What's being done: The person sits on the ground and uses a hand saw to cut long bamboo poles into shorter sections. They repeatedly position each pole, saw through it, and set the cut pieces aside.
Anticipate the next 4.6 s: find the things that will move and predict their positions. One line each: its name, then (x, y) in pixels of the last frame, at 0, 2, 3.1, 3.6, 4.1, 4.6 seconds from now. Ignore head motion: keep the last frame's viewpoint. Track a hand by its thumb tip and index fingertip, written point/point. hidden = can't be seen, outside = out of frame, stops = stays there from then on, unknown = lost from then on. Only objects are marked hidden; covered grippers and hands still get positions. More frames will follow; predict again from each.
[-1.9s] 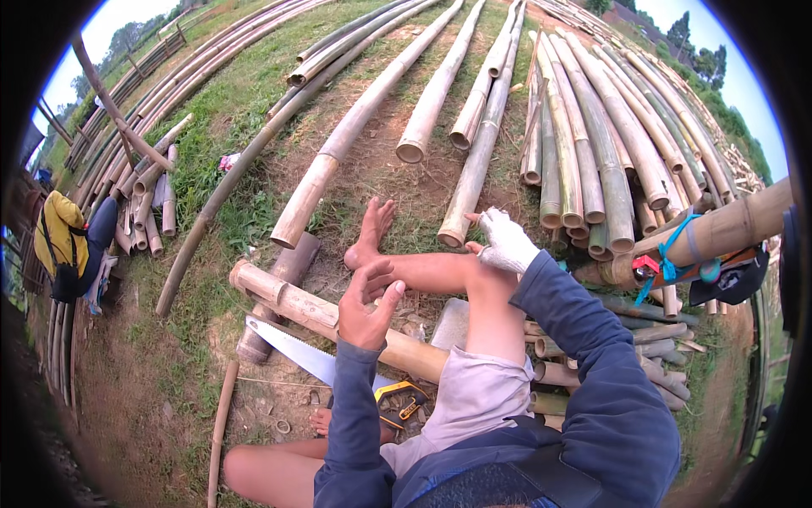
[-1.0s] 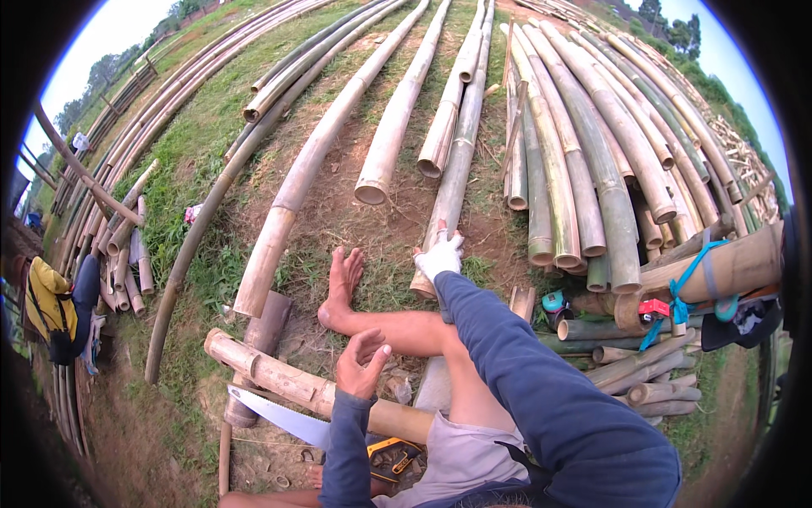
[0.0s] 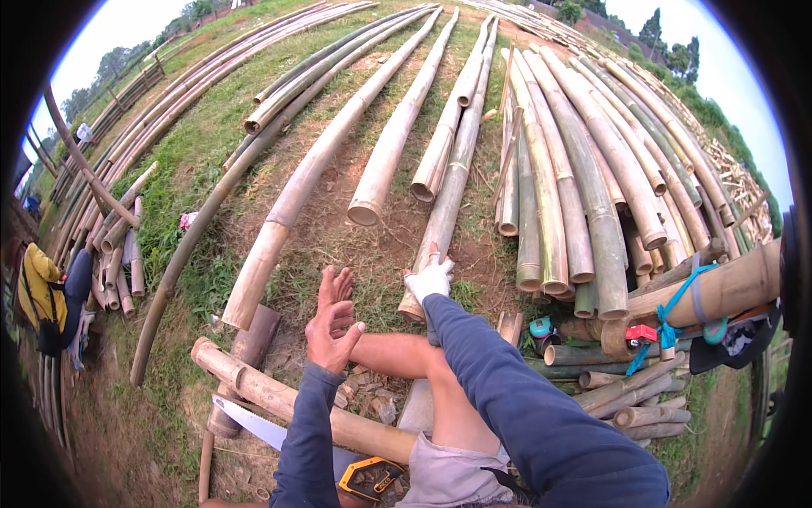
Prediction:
long pale bamboo pole: (304, 174) (315, 199) (326, 184) (300, 224) (258, 251) (244, 284)
left hand: (361, 325)/(348, 303) (282, 313)/(264, 295) (283, 315)/(258, 291) (251, 390)/(217, 357) (206, 477)/(175, 442) (213, 452)/(180, 434)
right hand: (406, 273)/(438, 243) (414, 268)/(441, 241) (423, 262)/(452, 234) (422, 263)/(449, 233) (418, 260)/(446, 232) (327, 470)/(309, 446)

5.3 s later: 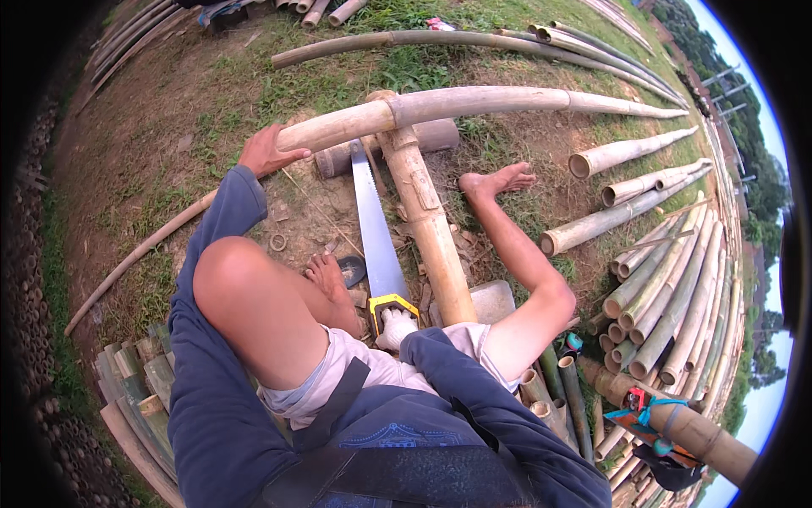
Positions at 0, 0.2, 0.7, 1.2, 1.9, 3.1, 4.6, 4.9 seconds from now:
long pale bamboo pole: (469, 100) (486, 99) (472, 102) (450, 106) (457, 112) (456, 112) (447, 114) (449, 114)
hand saw with yellow and black handle: (379, 254) (376, 251) (426, 269) (406, 236) (361, 215) (358, 226) (354, 206) (354, 203)
left hand: (308, 153)/(283, 131) (305, 146)/(283, 131) (307, 142)/(285, 132) (274, 126)/(284, 135) (294, 135)/(287, 130) (306, 181)/(294, 141) stops
right hand: (380, 340)/(386, 312) (372, 345)/(381, 318) (508, 330)/(450, 309) (474, 413)/(442, 328) (361, 294)/(367, 251) (378, 307)/(391, 273) (369, 268)/(377, 231) (376, 271)/(382, 238)

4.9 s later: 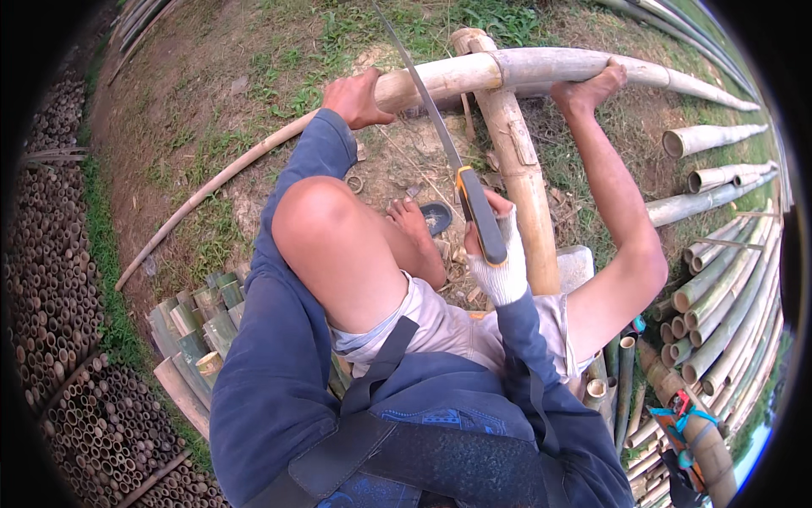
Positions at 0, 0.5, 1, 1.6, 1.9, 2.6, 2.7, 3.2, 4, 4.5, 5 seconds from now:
long pale bamboo pole: (552, 65) (548, 65) (548, 63) (512, 64) (483, 72) (536, 67) (544, 65) (545, 64) (538, 64) stops
hand saw with yellow and black handle: (450, 152) (427, 78) (420, 75) (424, 74) (471, 234) (473, 229) (459, 177) (471, 221) (425, 91) (461, 184) (468, 214)
right hand: (471, 230)/(482, 196) (444, 150)/(460, 120) (430, 142)/(445, 108) (434, 137)/(450, 105) (491, 337)/(506, 301) (498, 336)/(516, 299) (478, 258)/(489, 219) (498, 334)/(509, 303) (441, 147)/(454, 116) (486, 270)/(495, 234) (492, 323)/(506, 292)

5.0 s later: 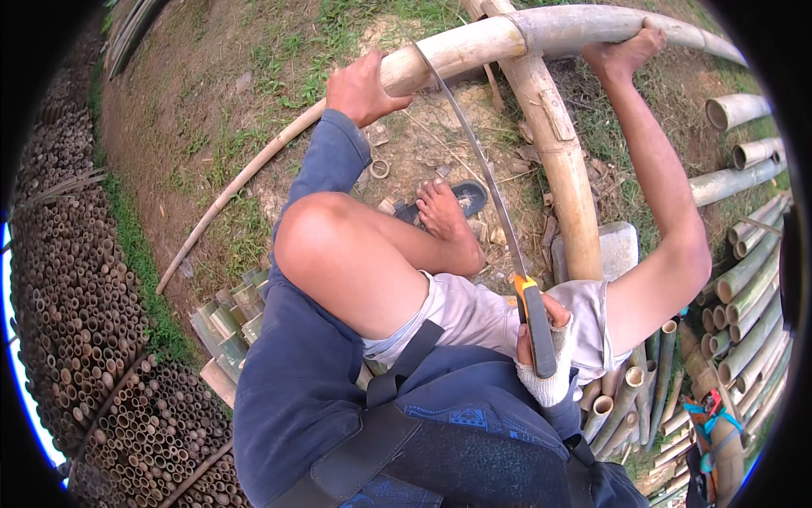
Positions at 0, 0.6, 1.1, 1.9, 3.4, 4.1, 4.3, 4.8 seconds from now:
long pale bamboo pole: (558, 25) (497, 38) (496, 38) (550, 28) (564, 27) (480, 44) (479, 45) (505, 40)
hand saw with yellow and black handle: (500, 206) (499, 225) (488, 181) (500, 197) (431, 61) (436, 76) (501, 209) (436, 74)
right hand: (527, 325)/(542, 293) (528, 341)/(538, 308) (511, 270)/(523, 232) (526, 299)/(538, 264) (450, 112)/(459, 85) (455, 141)/(471, 109) (524, 316)/(539, 281) (453, 142)/(465, 108)

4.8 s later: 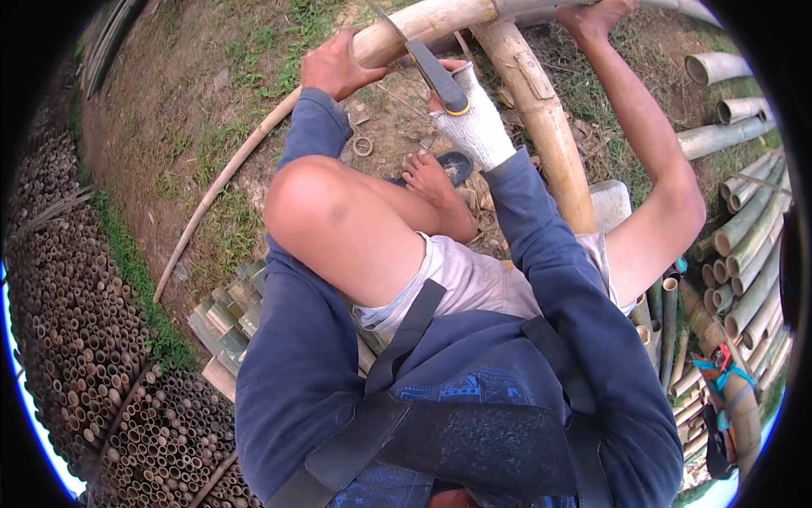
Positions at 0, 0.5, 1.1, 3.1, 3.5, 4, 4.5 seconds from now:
long pale bamboo pole: (476, 9) (476, 10) outside outside outside stops
hand saw with yellow and black handle: (409, 43) (415, 51) (444, 95) (440, 98) (479, 159) (432, 88) (430, 91)
right hand: (432, 107)/(441, 73) (443, 108)/(450, 78) (471, 155)/(476, 119) (461, 157)/(466, 120) (508, 243)/(515, 208) (458, 153)/(464, 120) (458, 153)/(463, 125)

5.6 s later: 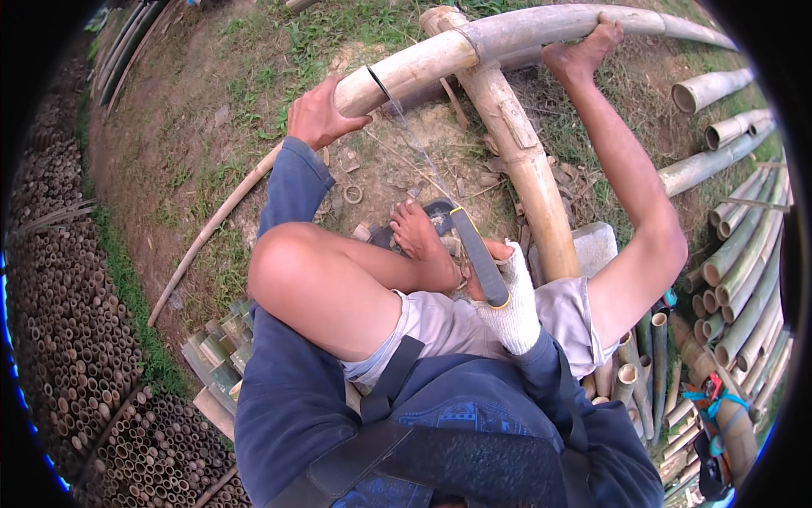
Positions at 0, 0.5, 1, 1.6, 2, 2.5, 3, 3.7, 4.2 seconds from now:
long pale bamboo pole: (527, 27) (526, 26) (531, 22) (526, 24) (524, 25) (557, 15) (557, 15) (557, 15) (582, 6)
hand saw with yellow and black handle: (444, 190) (498, 214) (496, 214) (426, 151) (425, 155) (421, 158) (429, 165) stops
short bamboo piece: hidden hidden hidden hidden (357, 99) (300, 119) (398, 168) (645, 335) (567, 435)
left hand: (367, 119)/(341, 79) (367, 123)/(340, 80) (368, 119)/(343, 78) (366, 122)/(342, 84) (363, 124)/(338, 85) (325, 133)/(300, 118) (403, 172)/(395, 149) (348, 56)/(331, 41) (384, 46)/(366, 47)
right hand: (476, 270)/(473, 254) (556, 352)/(558, 319) (553, 283)/(544, 267) (473, 199)/(460, 189) (473, 209)/(461, 199) (475, 202)/(469, 194) (453, 192)/(470, 175) (651, 355)/(641, 317) (574, 442)/(561, 437)

